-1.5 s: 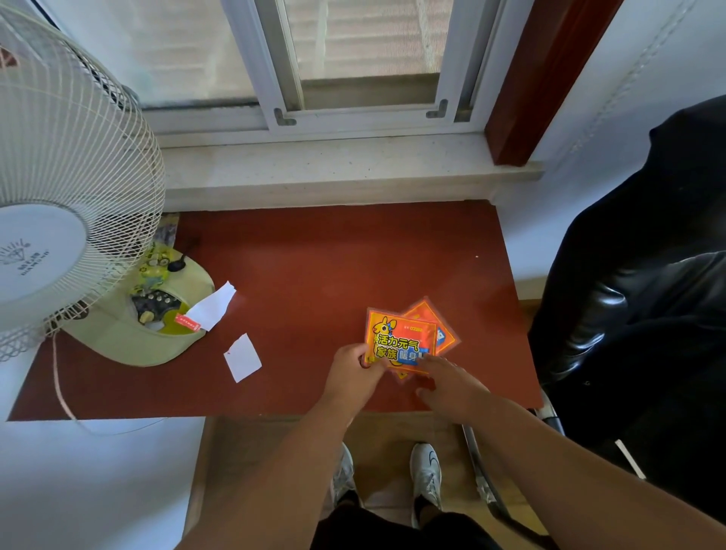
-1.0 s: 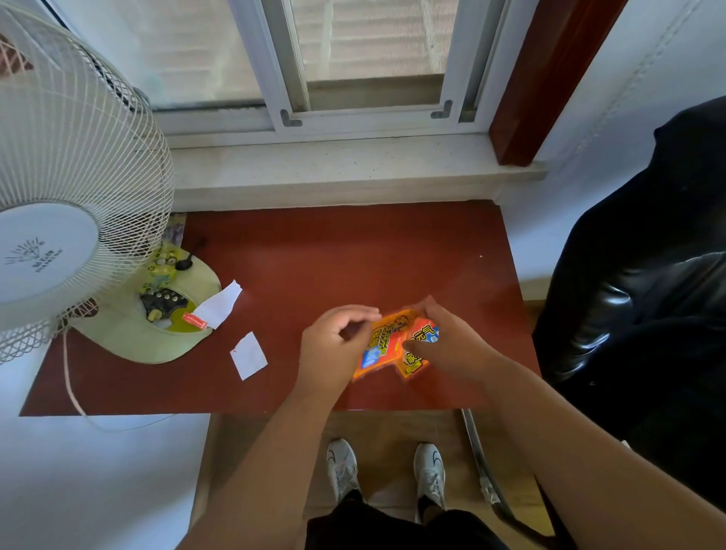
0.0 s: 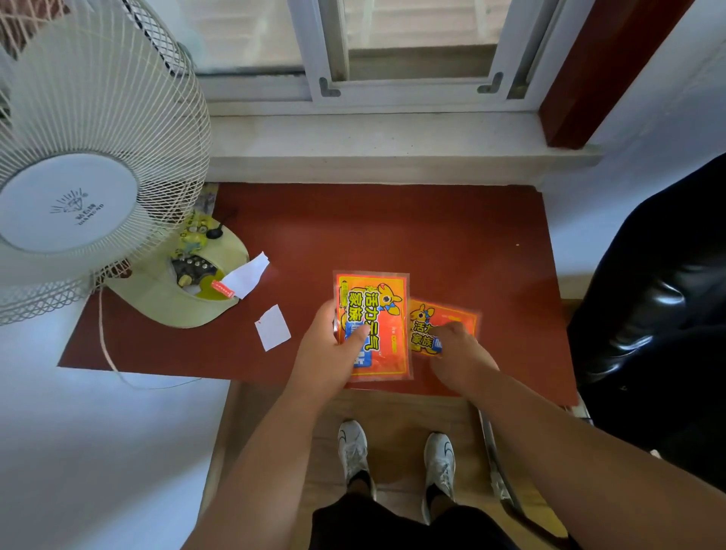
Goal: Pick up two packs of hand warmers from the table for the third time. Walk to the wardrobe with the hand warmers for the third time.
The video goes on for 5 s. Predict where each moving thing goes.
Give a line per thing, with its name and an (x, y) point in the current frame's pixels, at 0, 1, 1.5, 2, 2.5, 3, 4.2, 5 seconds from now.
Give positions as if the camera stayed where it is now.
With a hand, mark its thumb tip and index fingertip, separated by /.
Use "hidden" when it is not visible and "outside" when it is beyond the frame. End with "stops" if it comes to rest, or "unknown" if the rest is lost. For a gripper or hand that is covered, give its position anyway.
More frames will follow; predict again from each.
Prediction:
orange hand warmer pack: (372, 325) (376, 286) (434, 191) (518, 173) (670, 148) outside hidden hidden
orange hand warmer pack: (438, 330) (482, 304) hidden hidden hidden hidden hidden hidden
left hand: (365, 323)/(354, 301) (368, 285)/(363, 266) (423, 184)/(414, 154) (485, 164)/(522, 125) (628, 126)/(712, 66) (706, 89)/outside unknown
right hand: (437, 361)/(433, 332) (465, 310)/(477, 297) (596, 211)/(608, 178) (714, 192)/outside outside outside unknown

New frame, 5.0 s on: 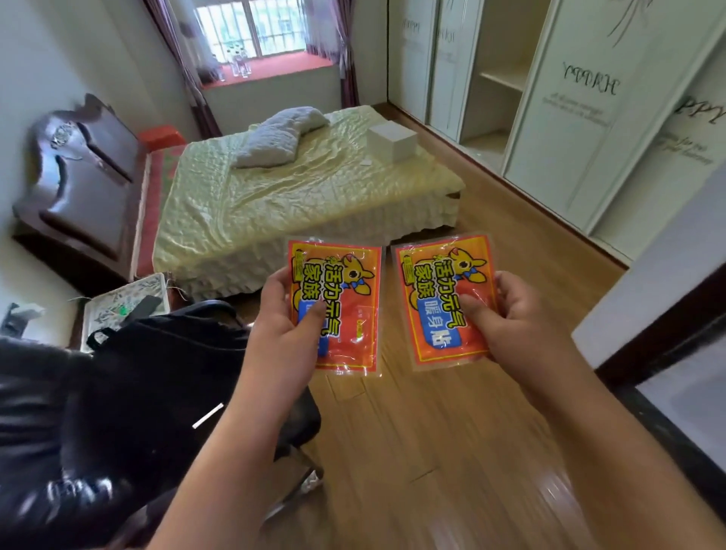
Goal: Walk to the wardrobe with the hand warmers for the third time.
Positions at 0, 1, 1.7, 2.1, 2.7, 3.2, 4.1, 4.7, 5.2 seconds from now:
orange hand warmer pack: (334, 306) (341, 227) (392, 164) (426, 154) (455, 115) (451, 101) (505, 57) (500, 44) (490, 42)
orange hand warmer pack: (449, 299) (415, 242) (464, 174) (499, 156) (514, 119) (503, 103) (553, 59) (542, 43) (531, 45)
left hand: (318, 301)/(307, 268) (331, 219)/(330, 199) (387, 157)/(384, 140) (419, 150)/(419, 133) (448, 111)/(450, 97) (445, 98)/(449, 84) (500, 55)/(504, 40) (496, 41)/(499, 32) (487, 41)/(490, 31)
right hand: (457, 292)/(457, 284) (422, 238)/(421, 234) (471, 168)/(471, 162) (505, 151)/(505, 147) (522, 112)/(523, 111) (508, 96)/(509, 99) (560, 53)/(561, 54) (548, 37)/(549, 38) (535, 42)/(536, 41)

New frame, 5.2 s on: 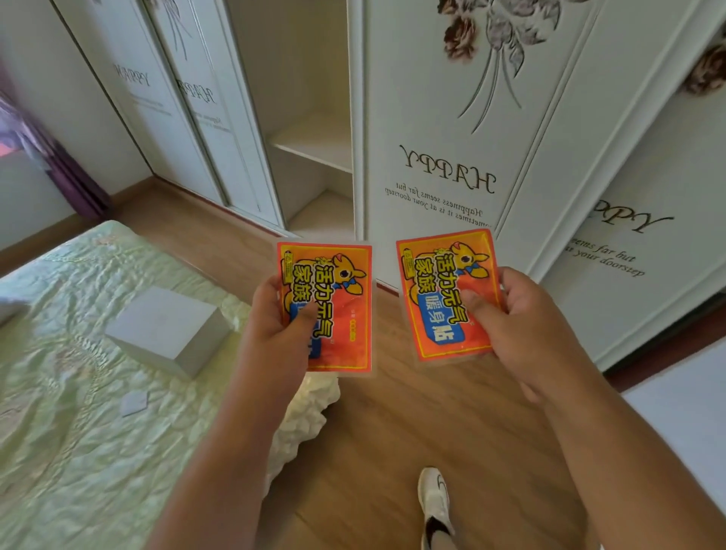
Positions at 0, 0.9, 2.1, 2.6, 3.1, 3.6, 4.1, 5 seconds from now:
orange hand warmer pack: (324, 307) (370, 189) (255, 119) (242, 95) (247, 93) (213, 85) (186, 76) (216, 42)
orange hand warmer pack: (451, 295) (437, 177) (310, 107) (290, 81) (283, 79) (258, 72) (236, 74) (252, 44)
left hand: (310, 301)/(310, 277) (357, 186)/(354, 166) (246, 119)/(241, 102) (234, 94)/(226, 83) (240, 93)/(231, 82) (206, 84)/(197, 74) (179, 75)/(175, 66) (211, 40)/(209, 32)
right hand: (461, 286)/(460, 282) (443, 168)/(443, 170) (314, 99)/(312, 98) (292, 75)/(290, 74) (286, 74)/(283, 73) (260, 67)/(259, 66) (238, 70)/(237, 69) (254, 40)/(256, 42)

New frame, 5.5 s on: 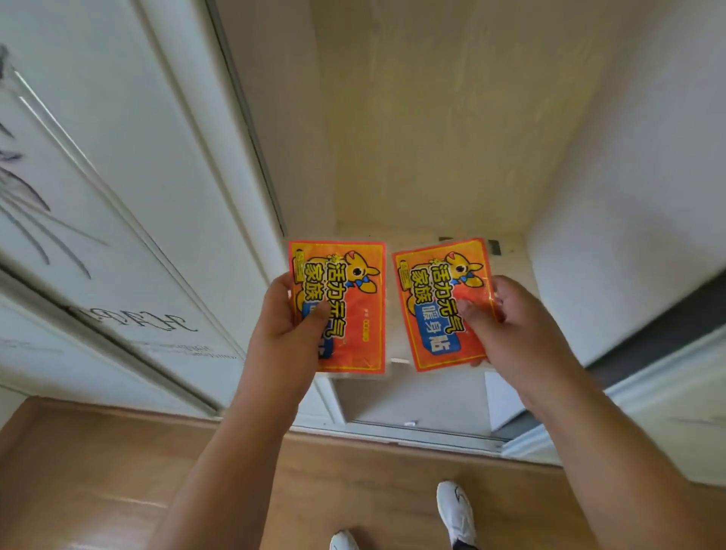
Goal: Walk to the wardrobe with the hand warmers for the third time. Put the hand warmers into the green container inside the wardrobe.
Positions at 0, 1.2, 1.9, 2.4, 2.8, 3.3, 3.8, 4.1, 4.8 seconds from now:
orange hand warmer pack: (337, 307) (495, 309) (628, 196) hidden hidden hidden hidden hidden hidden
orange hand warmer pack: (447, 304) (579, 319) (631, 202) hidden hidden hidden hidden hidden hidden
left hand: (320, 304)/(317, 277) (475, 296)/(481, 263) (577, 231)/(536, 112) unknown
right hand: (460, 297)/(458, 292) (579, 294)/(559, 297) (692, 160)/outside unknown

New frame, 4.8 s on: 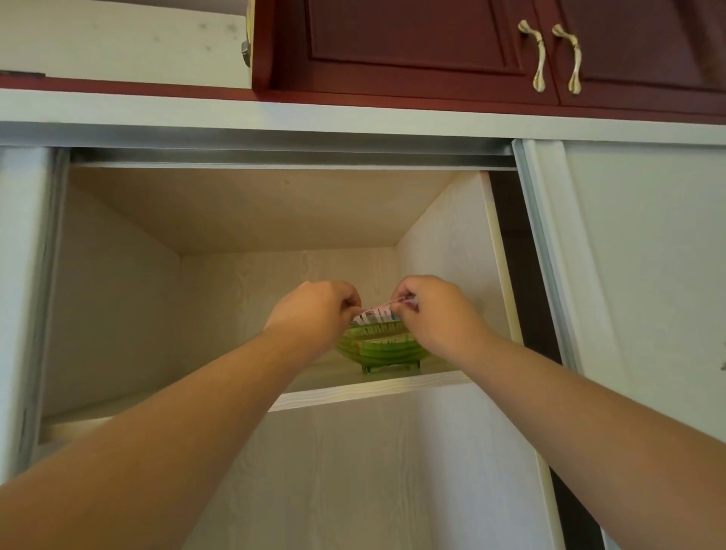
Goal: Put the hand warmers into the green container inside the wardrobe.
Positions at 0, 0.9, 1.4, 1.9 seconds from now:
left hand: (357, 304)/(358, 309) (379, 320)/(368, 311) (358, 331)/(336, 299) (306, 403)/(288, 363)
right hand: (396, 303)/(392, 302) (381, 324)/(388, 305) (389, 348)/(399, 307) (355, 399)/(373, 350)

